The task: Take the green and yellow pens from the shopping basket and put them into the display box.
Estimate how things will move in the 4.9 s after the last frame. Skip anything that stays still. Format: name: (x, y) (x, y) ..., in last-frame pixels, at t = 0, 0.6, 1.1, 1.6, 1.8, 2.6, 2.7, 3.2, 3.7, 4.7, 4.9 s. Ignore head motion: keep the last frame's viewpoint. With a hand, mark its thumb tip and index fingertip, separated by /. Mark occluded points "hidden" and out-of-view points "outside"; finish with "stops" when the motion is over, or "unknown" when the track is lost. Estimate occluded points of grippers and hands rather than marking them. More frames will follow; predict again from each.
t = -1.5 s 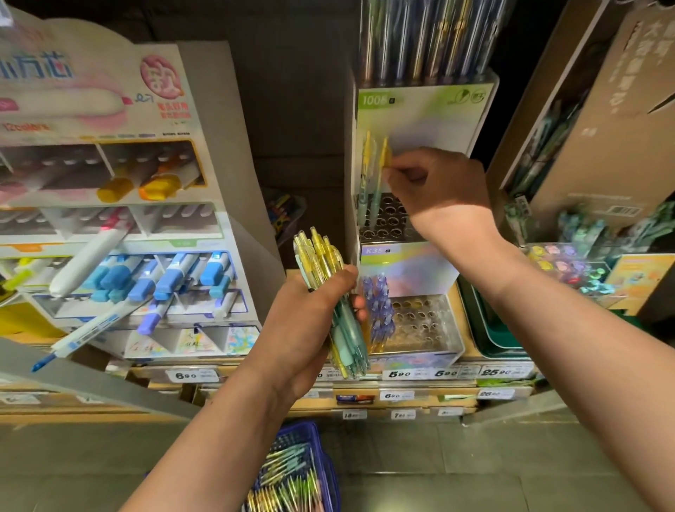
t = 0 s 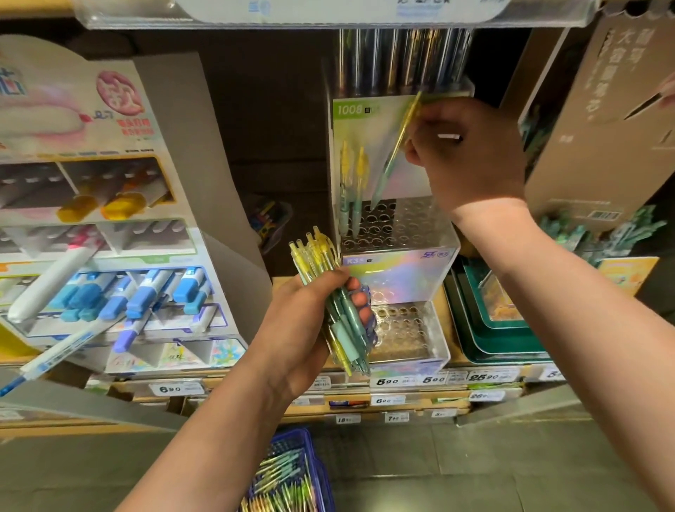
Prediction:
bunch of green and yellow pens: (333, 301) (332, 301) (332, 302) (335, 305) (333, 305) (332, 309) (332, 309) (337, 312) (337, 304) (310, 307) (308, 312)
green and yellow pen: (397, 151) (371, 191) (371, 191) (371, 191) (371, 191) (371, 191) (371, 191) (371, 191) (371, 191) hidden hidden
green and yellow pen: hidden (346, 282) (354, 277) (408, 137) (395, 150) (383, 178) (382, 178) (384, 191) stops
green and yellow pen: hidden hidden hidden hidden hidden hidden hidden (352, 304) (359, 290) (356, 167) (348, 191)
left hand: (353, 272)/(361, 285) (354, 269)/(362, 277) (349, 265)/(363, 266) (351, 264)/(362, 267) (348, 263)/(356, 267) (349, 270)/(359, 273) (351, 272)/(360, 274) (356, 276)/(363, 276) (358, 270)/(369, 262) (331, 270)/(339, 281) (331, 273)/(345, 280)
right hand: (417, 125)/(410, 120) (376, 176)/(380, 181) (359, 230)/(358, 240) (424, 123)/(419, 124) (410, 129)/(406, 129) (393, 155)/(393, 157) (392, 158)/(392, 159) (388, 182)/(390, 186) (362, 247)/(359, 255) (374, 128)/(369, 134) (356, 162)/(357, 163)

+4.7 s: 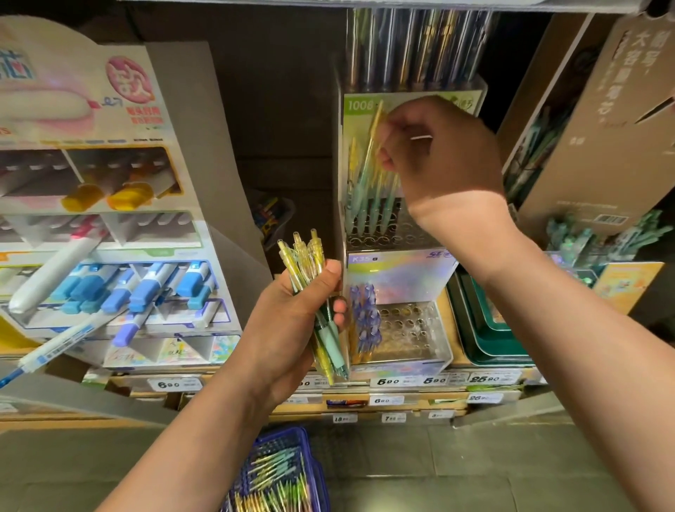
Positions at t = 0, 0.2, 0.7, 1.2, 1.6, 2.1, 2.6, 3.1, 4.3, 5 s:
bunch of green and yellow pens: (316, 304) (315, 309) (319, 312) (332, 306) (333, 305) (335, 306) (334, 307) (333, 312) (328, 312) hidden
green and yellow pen: (367, 164) (357, 188) (352, 200) hidden hidden hidden hidden hidden hidden hidden
green and yellow pen: hidden hidden (334, 297) (350, 291) (384, 211) (377, 178) (368, 197) hidden hidden hidden
green and yellow pen: hidden hidden hidden hidden hidden (342, 293) (345, 290) (373, 239) hidden hidden
green and yellow pen: hidden hidden hidden hidden hidden (335, 303) (333, 301) (337, 304) (332, 300) (371, 269)
left hand: (339, 267)/(347, 278) (339, 270)/(353, 278) (340, 275)/(356, 275) (358, 271)/(371, 272) (352, 262)/(368, 267) (355, 264)/(371, 266) (356, 271)/(374, 270) (350, 268)/(373, 269) (353, 267)/(368, 269) (356, 278)/(386, 276)
right hand: (386, 124)/(381, 131) (366, 159)/(367, 160) (354, 205)/(364, 225) (336, 239)/(345, 252) (413, 150)/(408, 150) (393, 139)/(383, 136) (367, 183)/(381, 188) (379, 202)/(378, 207) (358, 220)/(368, 235) (391, 205)/(385, 222)

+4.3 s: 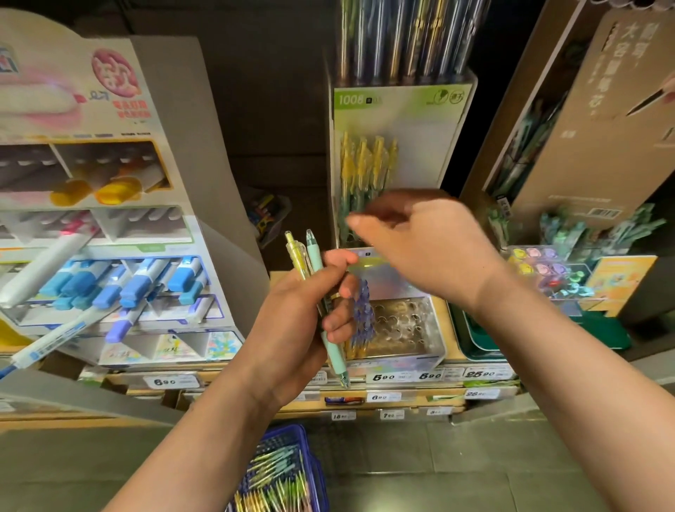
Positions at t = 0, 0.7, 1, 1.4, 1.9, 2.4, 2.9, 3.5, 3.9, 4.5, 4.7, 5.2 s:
green and yellow pen: (323, 293) (361, 262) (343, 246) (321, 280) (351, 298) (428, 141) (389, 189) (388, 188) hidden hidden hidden hidden
green and yellow pen: hidden (319, 313) (300, 307) (285, 295) (306, 306) (311, 309) (322, 300) (333, 282) (360, 199) (347, 197) (343, 202) (347, 203)
left hand: (345, 262)/(360, 263) (347, 272)/(378, 270) (309, 251)/(343, 251) (300, 239)/(316, 258) (336, 253)/(346, 289) (304, 258)/(318, 274) (323, 257)/(336, 260) (330, 260)/(348, 255) (324, 266)/(332, 262) (307, 277)/(319, 276) (307, 280)/(315, 280) (313, 282)/(321, 283)
right hand: (350, 214)/(360, 230) (382, 199)/(376, 216) (395, 210)/(385, 214) (342, 327)/(347, 323) (347, 250)/(339, 242) (461, 121)/(446, 112) (398, 169)/(397, 158) (339, 260)/(342, 262) (379, 184)/(375, 179) (355, 182)/(353, 183) (355, 193)/(354, 194) (369, 208)/(363, 214)

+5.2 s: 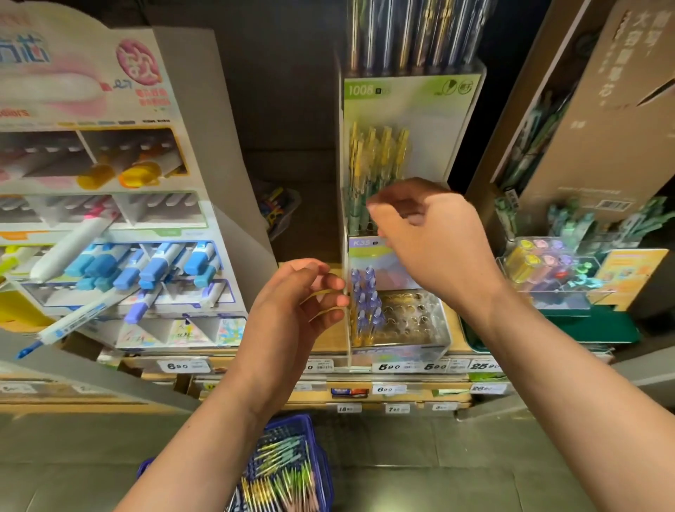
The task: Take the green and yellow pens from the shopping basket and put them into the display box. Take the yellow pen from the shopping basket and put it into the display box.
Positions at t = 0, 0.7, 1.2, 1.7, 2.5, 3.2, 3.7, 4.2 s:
left hand: (323, 267)/(330, 269) (127, 480)/(148, 479) (168, 486)/(176, 485) (242, 465)/(248, 467) (242, 468)/(249, 474) (235, 465)/(241, 467) stops
right hand: (377, 197)/(372, 203) (192, 477)/(198, 470) (208, 496)/(214, 496) (270, 486)/(274, 479) (284, 463)/(279, 458) (267, 467)/(265, 465) (260, 469)/(261, 469) (279, 461)/(273, 458)

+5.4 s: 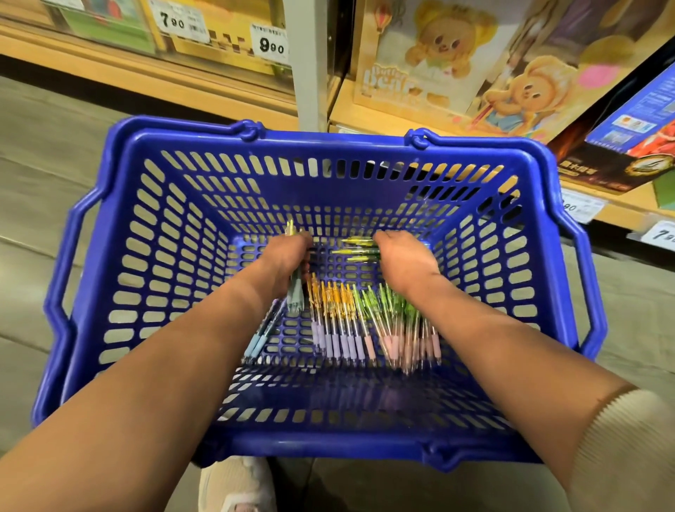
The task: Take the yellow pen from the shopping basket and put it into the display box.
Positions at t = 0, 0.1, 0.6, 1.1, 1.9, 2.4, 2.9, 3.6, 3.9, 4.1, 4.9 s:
bunch of green and yellow pens: (294, 269) (295, 268) (305, 264) (308, 267) (305, 266) (299, 273) (301, 273) (299, 271) (296, 275) (292, 277) hidden
green and yellow pen: hidden hidden hidden hidden hidden hidden hidden (358, 247) (367, 267) (366, 258) hidden
left hand: (309, 244)/(317, 251) (310, 243)/(317, 250) (316, 236)/(327, 241) (315, 236)/(323, 244) (319, 237)/(327, 249) (315, 247)/(319, 257) (319, 248)/(324, 255) (316, 246)/(317, 254) (316, 255)/(315, 261) (317, 260)/(315, 268) unknown
right hand: (401, 264)/(383, 239) (398, 268)/(379, 244) (338, 258)/(337, 258) (365, 264)/(360, 254) (311, 262)/(317, 263) (393, 264)/(376, 239) (347, 246)/(345, 243) (368, 253)/(361, 236) (394, 272)/(370, 247) (388, 266)/(366, 247) unknown

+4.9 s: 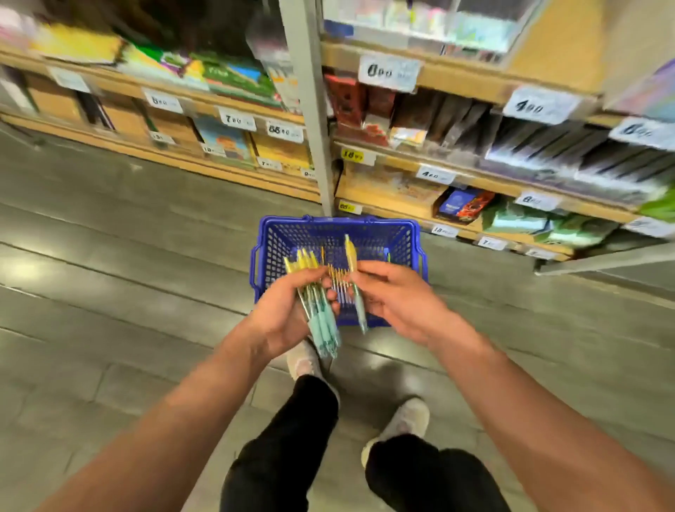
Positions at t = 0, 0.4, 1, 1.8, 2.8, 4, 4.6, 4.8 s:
bunch of green and yellow pens: (314, 303) hidden hidden hidden outside outside outside outside
green and yellow pen: (355, 283) hidden hidden hidden outside hidden hidden hidden

